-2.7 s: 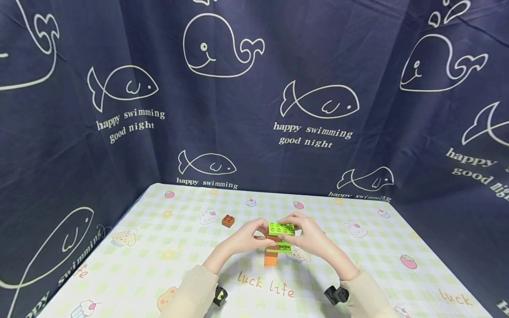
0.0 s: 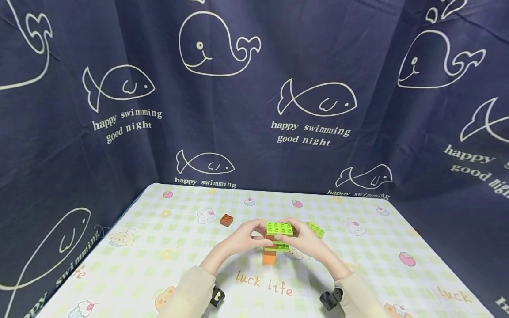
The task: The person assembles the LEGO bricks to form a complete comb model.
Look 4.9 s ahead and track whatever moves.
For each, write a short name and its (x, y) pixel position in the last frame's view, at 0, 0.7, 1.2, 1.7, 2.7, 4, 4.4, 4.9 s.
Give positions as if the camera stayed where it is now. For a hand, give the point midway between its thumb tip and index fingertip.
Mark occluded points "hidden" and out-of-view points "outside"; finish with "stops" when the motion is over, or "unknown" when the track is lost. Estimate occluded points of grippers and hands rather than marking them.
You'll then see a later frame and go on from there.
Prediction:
left hand: (276, 240) (277, 240) (266, 227) (256, 222) (244, 216) (233, 219) (233, 221) (232, 223)

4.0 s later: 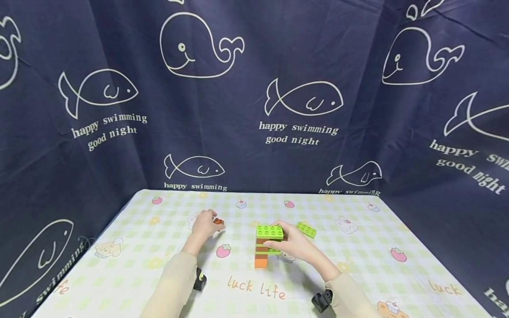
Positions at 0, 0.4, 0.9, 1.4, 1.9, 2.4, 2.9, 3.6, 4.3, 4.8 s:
brown square LEGO brick: (218, 222) (218, 222) (218, 223) (219, 222) (222, 222) (230, 219) (239, 218) (248, 216) (257, 220) (259, 223)
left hand: (224, 222) (223, 224) (223, 226) (224, 224) (228, 223) (236, 221) (245, 219) (253, 217) (263, 221) (265, 223)

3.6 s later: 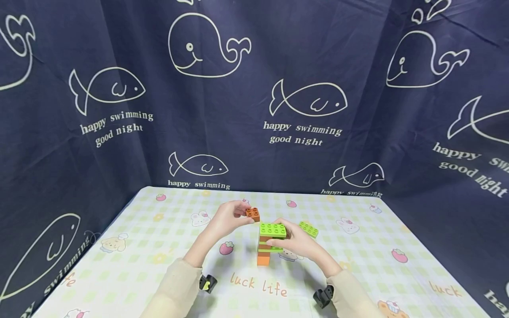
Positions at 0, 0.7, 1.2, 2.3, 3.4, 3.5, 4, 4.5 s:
brown square LEGO brick: (252, 214) (261, 218) (264, 221) (266, 224) stops
left hand: (257, 215) (267, 219) (269, 221) (271, 226) stops

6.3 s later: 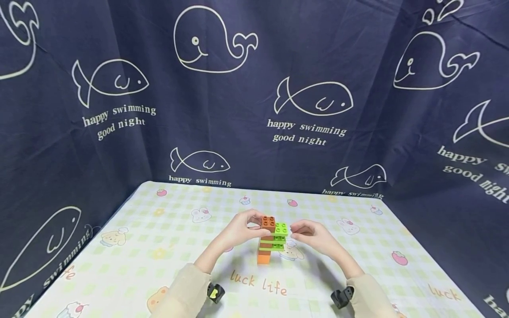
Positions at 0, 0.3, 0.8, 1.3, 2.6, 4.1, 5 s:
right hand: (296, 233) (301, 229) (306, 227) (312, 225) (312, 227) (314, 235) (316, 230)

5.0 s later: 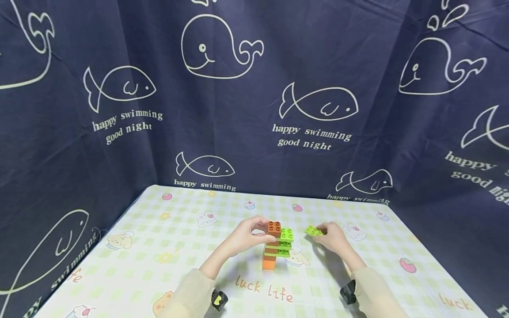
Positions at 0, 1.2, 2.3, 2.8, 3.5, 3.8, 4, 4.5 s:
lime green flat LEGO plate: (314, 232) (305, 220) (291, 217) (284, 222) stops
right hand: (321, 235) (312, 221) (294, 218) (288, 222) (286, 226) stops

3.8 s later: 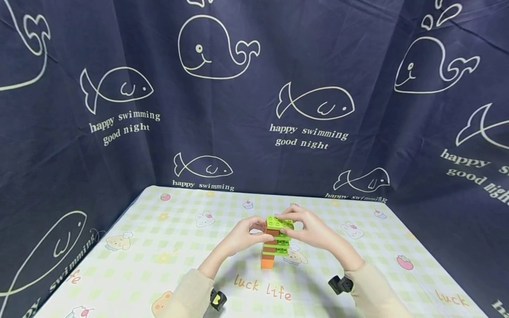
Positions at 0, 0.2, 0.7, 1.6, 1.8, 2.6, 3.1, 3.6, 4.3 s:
lime green flat LEGO plate: (282, 235) (282, 235) (282, 235) (282, 235) (282, 235) (282, 235) (280, 228) (277, 225) (275, 232)
brown square LEGO brick: (272, 231) (272, 232) (272, 232) (272, 232) (271, 232) (272, 232) (272, 223) (270, 218) (268, 227)
lime green flat LEGO plate: (280, 223) (280, 223) (280, 223) (280, 225) (280, 224) (280, 223) (280, 215) (277, 212) (274, 222)
left hand: (277, 233) (277, 233) (277, 233) (276, 233) (277, 233) (274, 233) (275, 223) (272, 222) (271, 233)
right hand: (283, 225) (283, 225) (282, 225) (282, 226) (283, 227) (291, 227) (293, 218) (289, 213) (285, 223)

